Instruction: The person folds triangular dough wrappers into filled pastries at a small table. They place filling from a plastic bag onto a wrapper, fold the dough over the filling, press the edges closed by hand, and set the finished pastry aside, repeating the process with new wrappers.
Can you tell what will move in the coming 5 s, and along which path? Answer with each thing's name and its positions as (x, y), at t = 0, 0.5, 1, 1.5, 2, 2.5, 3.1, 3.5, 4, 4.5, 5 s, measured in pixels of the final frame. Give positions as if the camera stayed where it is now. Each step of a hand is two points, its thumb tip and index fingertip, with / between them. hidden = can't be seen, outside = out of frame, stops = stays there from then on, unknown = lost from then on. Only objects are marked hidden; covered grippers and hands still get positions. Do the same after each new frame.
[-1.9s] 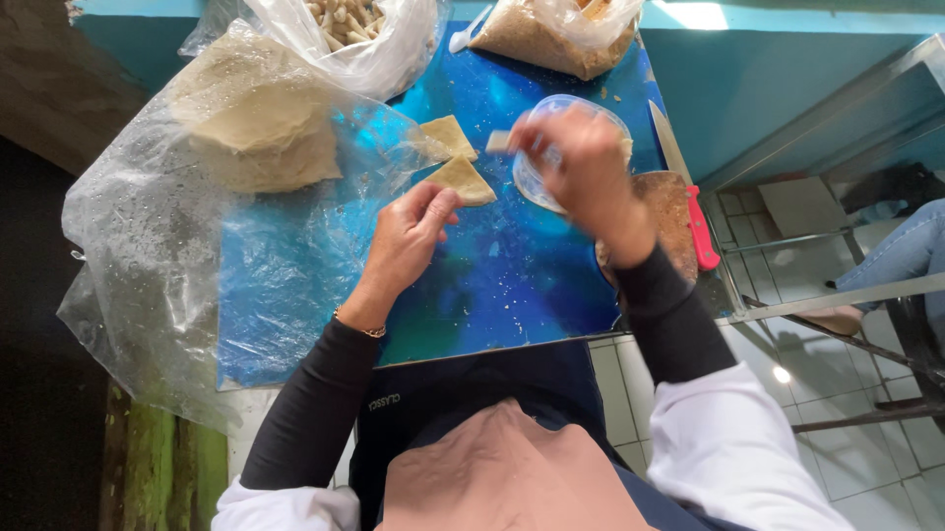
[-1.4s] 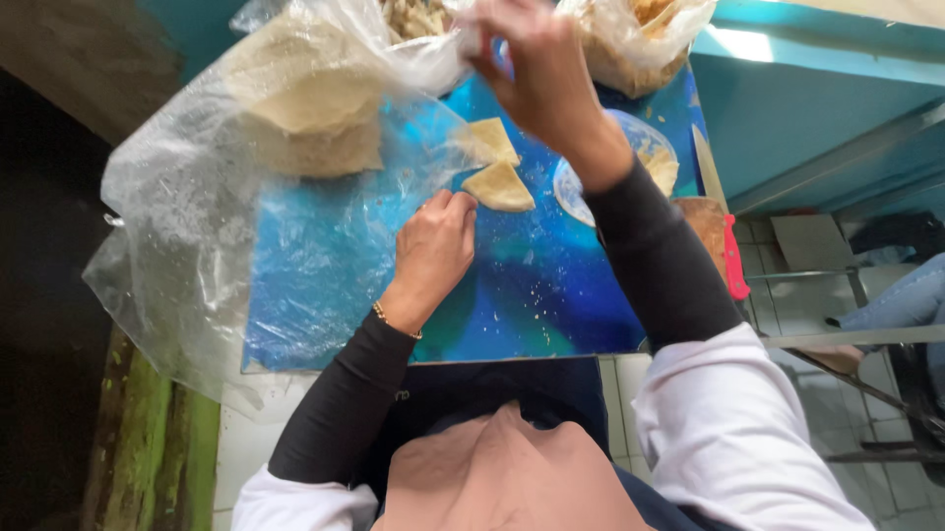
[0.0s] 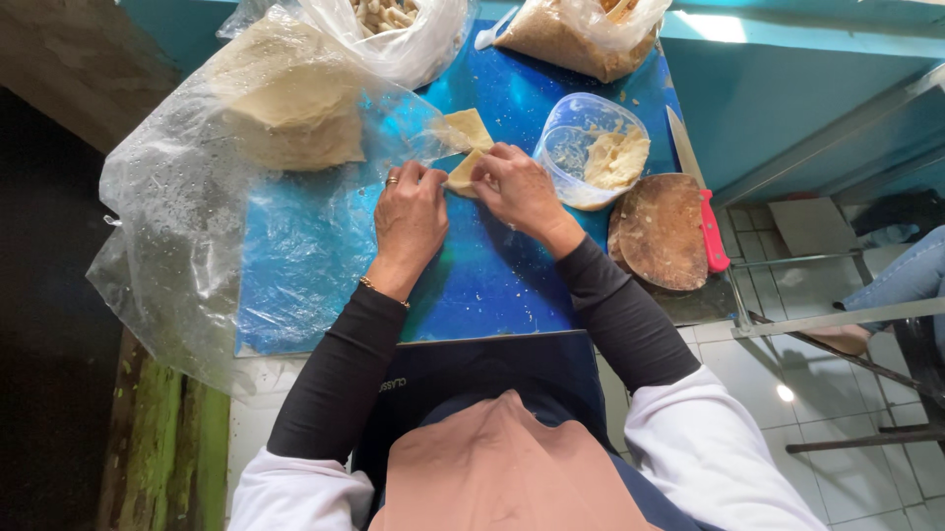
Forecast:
triangular dough wrapper: hidden (470, 174) (516, 128) (496, 251) (504, 250) stops
left hand: (440, 188)/(444, 181) (454, 202)/(462, 192) (450, 202)/(457, 193) (476, 255)/(485, 240) (480, 264)/(483, 254) stops
right hand: (476, 181)/(481, 180) (478, 180)/(484, 180) (535, 117)/(538, 119) (513, 271)/(500, 244) (559, 293)/(522, 274) (560, 297)/(520, 274) (546, 270)/(508, 259) (550, 291)/(517, 275) (579, 309)/(538, 289) (573, 346)/(536, 315) (571, 331)/(530, 307)

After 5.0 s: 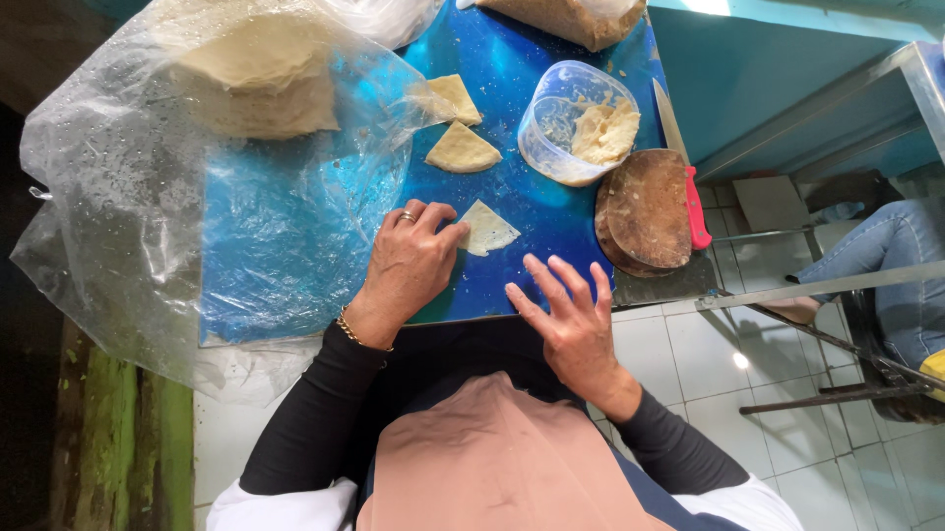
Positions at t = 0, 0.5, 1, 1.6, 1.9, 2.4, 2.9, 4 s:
left hand: (451, 243)/(461, 231) (452, 246)/(464, 233) (449, 245)/(461, 231) (451, 241)/(460, 230) (451, 241)/(459, 230) (450, 246)/(460, 234) (450, 248)/(460, 235) (449, 293)/(462, 270)
right hand: (550, 310)/(510, 286) (549, 266)/(510, 250) (534, 265)/(499, 238) (588, 176)/(592, 170) (579, 177)/(579, 164) (542, 209)/(508, 195) (521, 218)/(484, 209) outside

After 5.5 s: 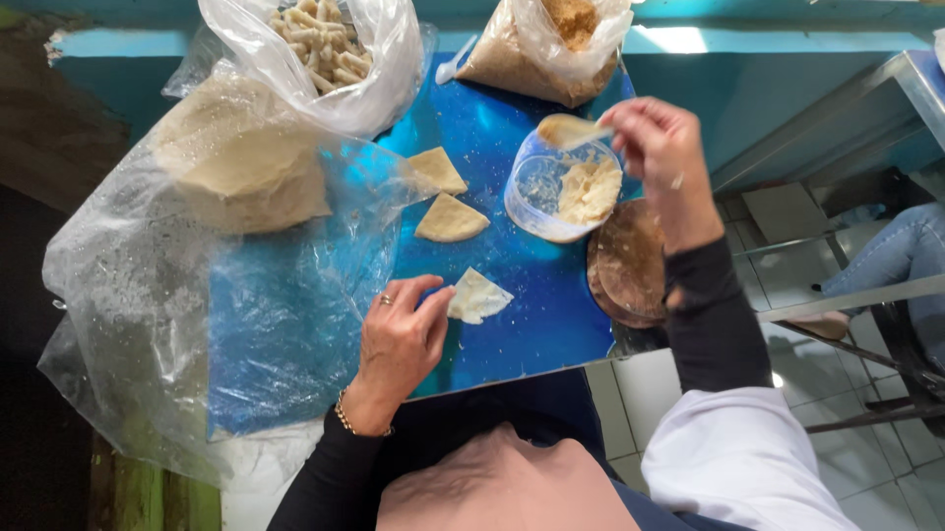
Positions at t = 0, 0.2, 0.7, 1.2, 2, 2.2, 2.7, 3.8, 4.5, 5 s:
triangular dough wrapper: (478, 296) (478, 296) (478, 289) (478, 287) (479, 294) (479, 294) (479, 294) (472, 286) (469, 277) (471, 273)
small white plastic spoon: (573, 131) (527, 237) (491, 263) (497, 264) (533, 228) (598, 92) hidden hidden hidden hidden
left hand: (442, 311)/(449, 292) (443, 298)/(451, 278) (457, 304)/(471, 276) (457, 309)/(473, 281) (444, 299)/(451, 280) (448, 305)/(447, 296) (459, 309)/(450, 306) (455, 283)/(441, 283) (461, 297)/(454, 294) (462, 269)/(458, 264)
right hand: (621, 119)/(610, 126) (568, 210)/(556, 216) (516, 246)/(509, 243) (525, 244)/(518, 241) (573, 197)/(562, 203) (651, 79)/(636, 84) (573, 91)/(567, 84) (494, 281)/(492, 257) (475, 301)/(473, 285) (476, 276)/(477, 263)

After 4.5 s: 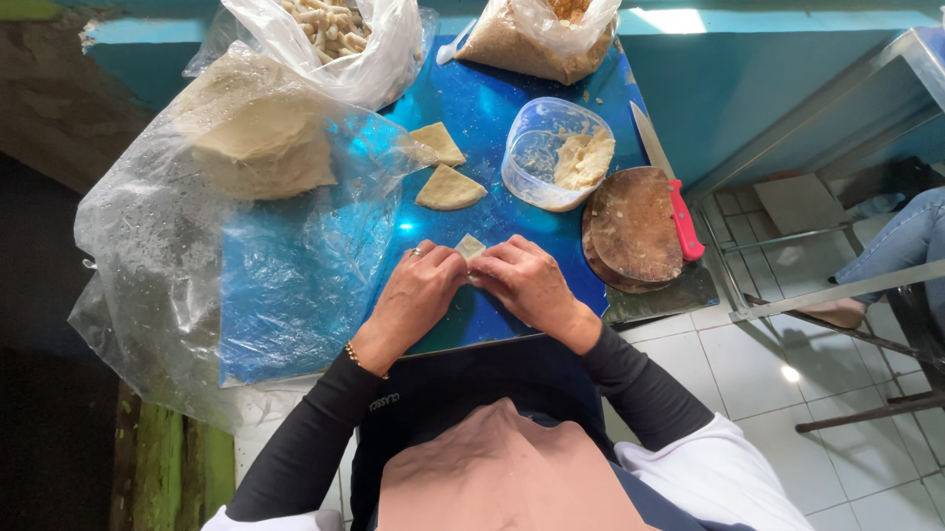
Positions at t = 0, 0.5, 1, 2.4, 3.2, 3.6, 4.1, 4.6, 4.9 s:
triangular dough wrapper: (470, 252) (472, 251) (470, 246) (463, 234) hidden hidden hidden hidden hidden
left hand: (464, 278)/(458, 275) (465, 252)/(462, 248) (468, 259)/(463, 256) (470, 238)/(463, 230) (453, 218)/(449, 223) (438, 214)/(436, 212) (421, 227)/(427, 211) stops
right hand: (477, 282)/(476, 266) (479, 258)/(481, 246) (476, 251)/(478, 243) (482, 246)/(476, 228) (423, 14)/(422, 8) (467, 196)/(467, 190) (455, 199)/(459, 194) (448, 199)/(454, 194) (449, 193)/(455, 193)

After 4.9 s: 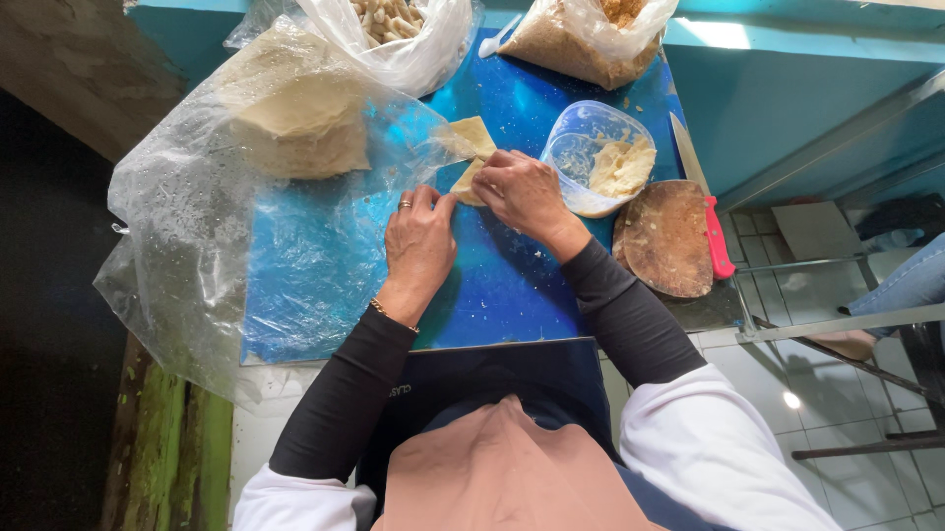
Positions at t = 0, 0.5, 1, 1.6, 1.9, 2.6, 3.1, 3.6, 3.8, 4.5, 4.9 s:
triangular dough wrapper: hidden hidden (471, 178) (536, 184) (506, 282) (520, 289) (519, 288) (516, 290) stops
left hand: (441, 220)/(453, 201) (451, 224)/(468, 196) (455, 224)/(466, 194) (451, 216)/(457, 195) (474, 262)/(481, 252) (481, 295)/(488, 286) stops
right hand: (476, 187)/(482, 188) (477, 186)/(482, 183) (478, 172)/(484, 169) (549, 185)/(548, 182) (513, 308)/(499, 288) (600, 219)/(599, 208) (582, 248)/(560, 238) (548, 275)/(514, 260) (568, 263)/(542, 256) (549, 276)/(512, 264) (551, 287)/(514, 275)

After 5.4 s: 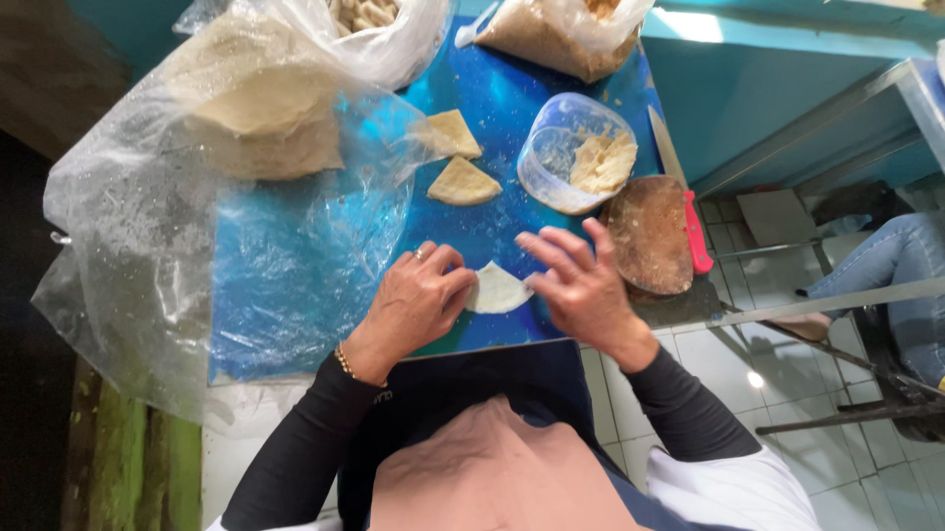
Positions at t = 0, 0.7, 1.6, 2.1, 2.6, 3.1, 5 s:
small white plastic spoon: hidden hidden (592, 45) (621, 34) (524, 267) (513, 276) (600, 19)
left hand: (464, 292)/(467, 285) (452, 312)/(461, 297) (449, 316)/(456, 301) (448, 308)/(456, 293) (457, 295)/(468, 275) (469, 307)/(492, 277) (453, 307)/(452, 294)
right hand: (547, 271)/(529, 270) (585, 43)/(592, 30) (595, 32)/(594, 43) (645, 35)/(633, 45) (566, 256)/(560, 251) (538, 271)/(538, 264) (620, 16)/(621, 6)

